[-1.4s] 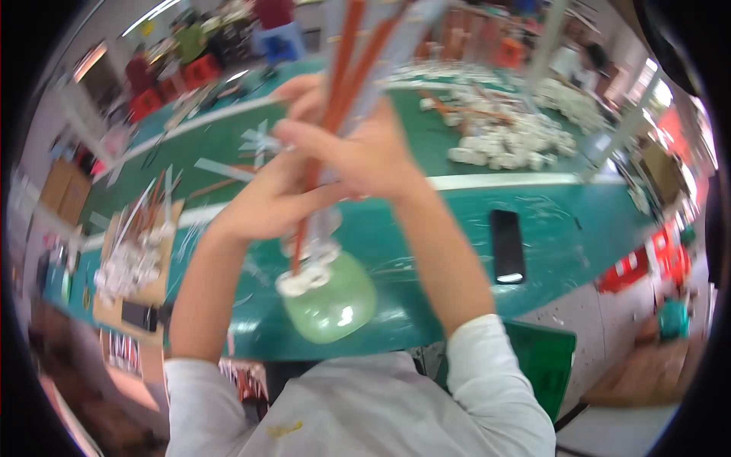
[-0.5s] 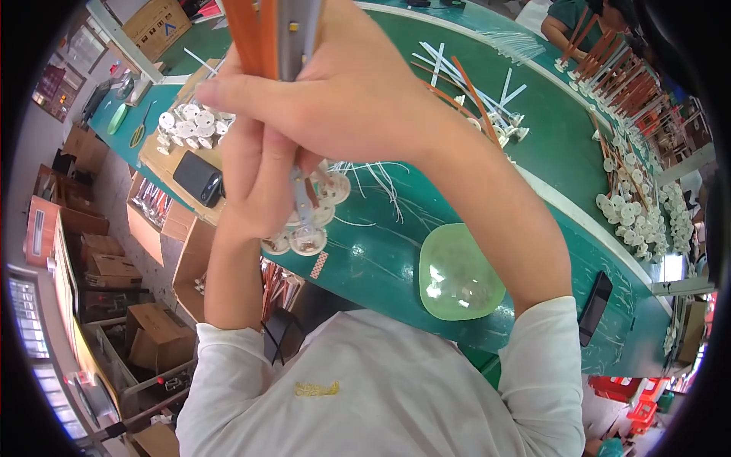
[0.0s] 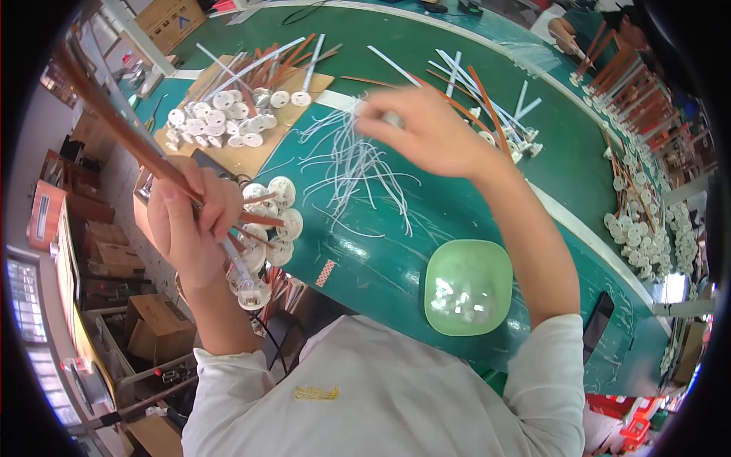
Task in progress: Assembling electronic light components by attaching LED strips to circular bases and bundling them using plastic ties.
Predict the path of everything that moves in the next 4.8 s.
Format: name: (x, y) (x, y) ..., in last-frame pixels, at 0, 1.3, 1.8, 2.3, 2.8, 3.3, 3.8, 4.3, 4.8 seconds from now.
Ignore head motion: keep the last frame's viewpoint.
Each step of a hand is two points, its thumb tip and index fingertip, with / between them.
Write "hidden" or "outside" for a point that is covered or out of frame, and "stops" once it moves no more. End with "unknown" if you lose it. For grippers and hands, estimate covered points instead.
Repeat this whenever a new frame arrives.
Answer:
bundle of LED strips with round white bases: (200, 206) (448, 227) (450, 200) (436, 217) (445, 179) (445, 162) (470, 186) (452, 186) (459, 189)
white twist tie: hidden hidden hidden (445, 253) (467, 224) (458, 192) (470, 222) (464, 214) (453, 205)
left hand: (162, 184)/(205, 185) (441, 270)/(454, 171) (447, 223)/(456, 192) (439, 246)/(460, 199) (440, 197)/(479, 185) (459, 180)/(469, 163) (471, 207)/(487, 205) (458, 206)/(454, 209) (467, 205)/(462, 203)
right hand: (365, 138)/(366, 135) (505, 190)/(492, 187) (492, 265)/(494, 241) (473, 283)/(460, 268) (486, 224)/(487, 218) (514, 205)/(552, 198) (484, 217)/(505, 208) (500, 206)/(518, 198) (472, 219)/(471, 222)

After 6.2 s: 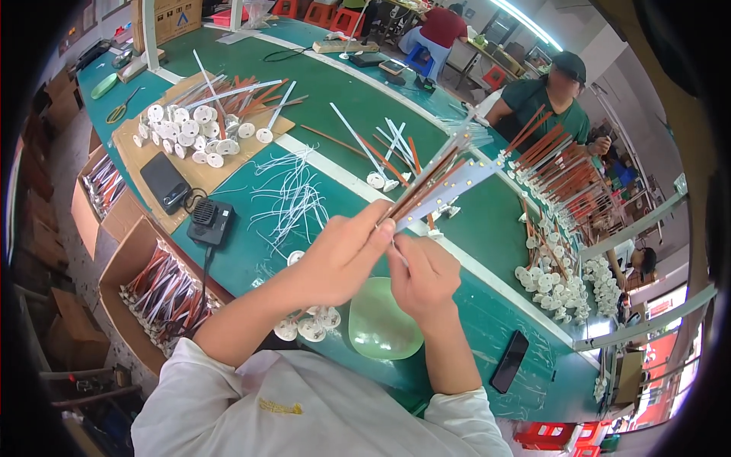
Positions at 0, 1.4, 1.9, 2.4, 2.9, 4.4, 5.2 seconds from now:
bundle of LED strips with round white bases: (383, 226) (164, 362) (98, 255) (121, 319) (167, 303) outside outside
white twist tie: (392, 240) (253, 334) hidden hidden hidden hidden outside
small black fan device with cable: (209, 222) (209, 222) (207, 228) (224, 224) (235, 225) (216, 219) (216, 219)
left hand: (395, 224)/(395, 224) (377, 327)/(417, 271) (48, 202)/(71, 178) (114, 301)/(122, 310) (162, 304)/(165, 312) outside (457, 422)/(463, 419)
right hand: (393, 245)/(398, 238) (372, 269)/(382, 247) (217, 235)/(209, 208) (231, 237)/(216, 207) (250, 245)/(236, 207) (364, 426)/(415, 420) outside

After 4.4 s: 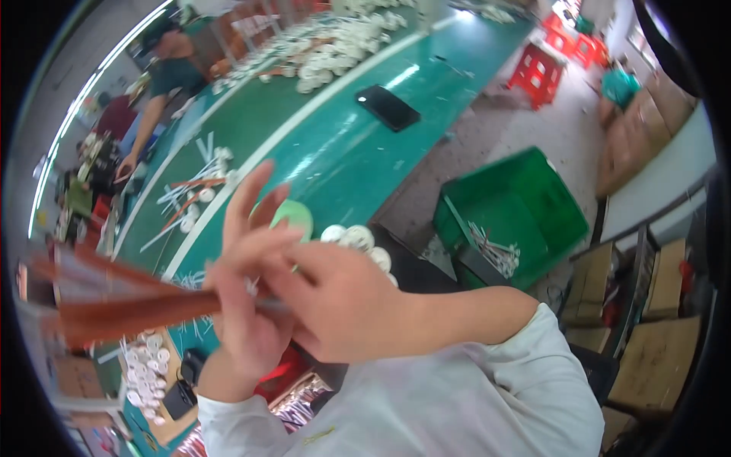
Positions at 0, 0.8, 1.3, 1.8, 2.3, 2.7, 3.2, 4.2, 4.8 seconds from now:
bundle of LED strips with round white bases: (223, 297) (547, 220) (534, 211) (517, 185) (438, 167) (296, 129) (284, 141) stops
white twist tie: hidden (562, 217) (545, 208) (527, 182) (461, 141) (291, 113) (283, 122) (269, 137) (269, 137)
small bunch of loose LED strips with bases: (196, 189) (196, 189) (196, 189) (196, 189) (196, 189) (196, 189) (196, 189) (186, 195) (165, 178)
left hand: (203, 274)/(294, 229) (442, 178)/(438, 170) (440, 175)/(435, 170) (457, 184)/(457, 158) (440, 242)/(428, 154) (229, 292)/(216, 283) (238, 319)/(223, 314) (238, 319)/(231, 321) (234, 315)/(232, 321)
right hand: (288, 313)/(260, 268) (550, 209)/(548, 216) (526, 201)/(533, 206) (506, 180)/(505, 190) (471, 151)/(442, 154) (304, 126)/(316, 103) (287, 148)/(289, 118) (196, 206)/(181, 171) (169, 180)/(171, 166)

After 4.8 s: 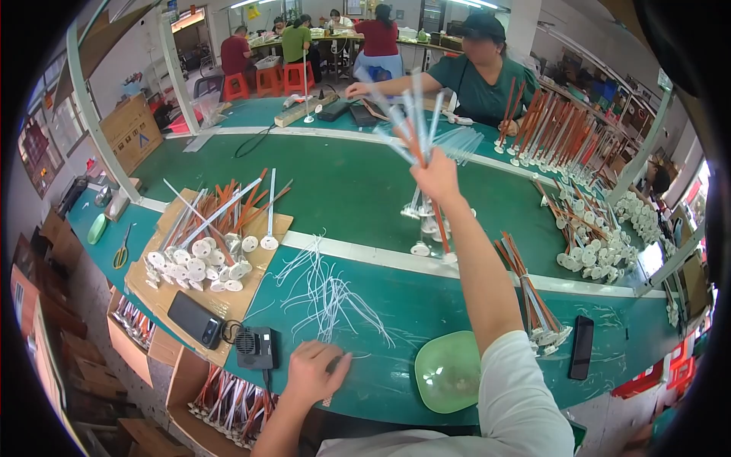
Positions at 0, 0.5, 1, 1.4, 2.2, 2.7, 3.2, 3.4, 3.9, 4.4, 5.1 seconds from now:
small bunch of loose LED strips with bases: (428, 177) (450, 186) (469, 187) (443, 184) (496, 158) (636, 445) (530, 456) (509, 455) (480, 447) outside (465, 430)
left hand: (350, 357)/(343, 358) (349, 354)/(343, 355) (350, 353)/(342, 352) (350, 351)/(343, 350) (336, 348)/(329, 349) (517, 417)/(528, 414) (550, 419)/(554, 411) (547, 421)/(548, 413) (546, 422)/(548, 410) (544, 419)/(544, 421) (541, 422)/(539, 418)
right hand: (420, 174)/(432, 165) (439, 168)/(459, 147) (471, 147)/(466, 152) (429, 171)/(437, 171) (470, 101)/(473, 108) (665, 402)/(659, 409) (532, 452)/(534, 452) (511, 453)/(511, 455) (483, 450)/(482, 445) outside (469, 433)/(462, 429)

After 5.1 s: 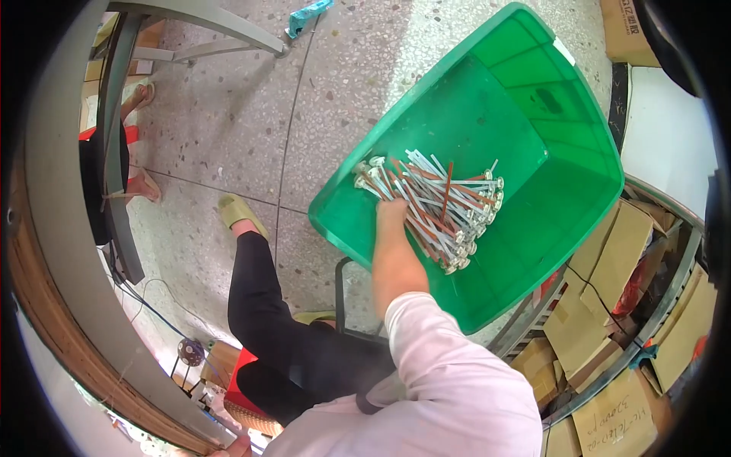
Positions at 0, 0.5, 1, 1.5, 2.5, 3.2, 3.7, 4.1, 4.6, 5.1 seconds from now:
large bunch of LED strips with bases: (226, 454) (226, 454) (226, 454) (226, 454) outside outside outside outside outside outside
left hand: outside/(254, 454) (263, 447)/(251, 439) outside outside outside outside/(231, 450) outside/(228, 450) outside/(229, 450) outside outside
right hand: (404, 192)/(399, 192) (413, 181)/(406, 180) (414, 309)/(426, 315) outside (213, 456)/(209, 439) outside/(225, 453) outside outside outside outside

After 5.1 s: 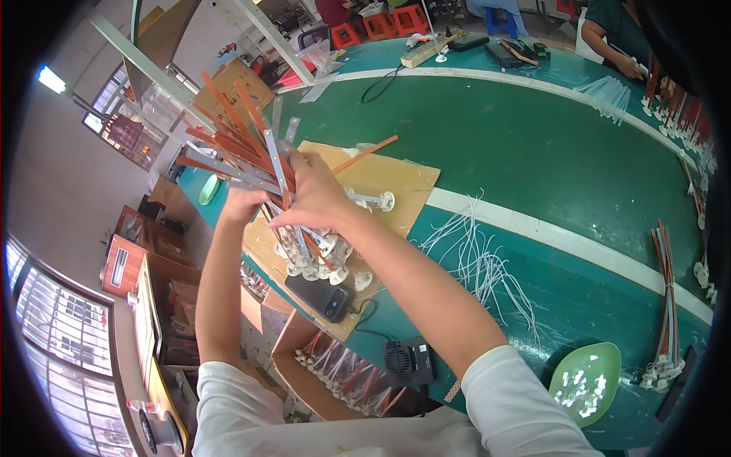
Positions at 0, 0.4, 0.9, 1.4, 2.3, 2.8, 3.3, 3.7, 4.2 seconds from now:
large bunch of LED strips with bases: (280, 194) (280, 176) (474, 70) hidden hidden hidden (592, 452) (605, 456) outside
left hand: (271, 199)/(277, 158) (289, 175)/(278, 124) unknown
right hand: (283, 217)/(297, 134) (267, 209)/(274, 140) (276, 119)/outside unknown

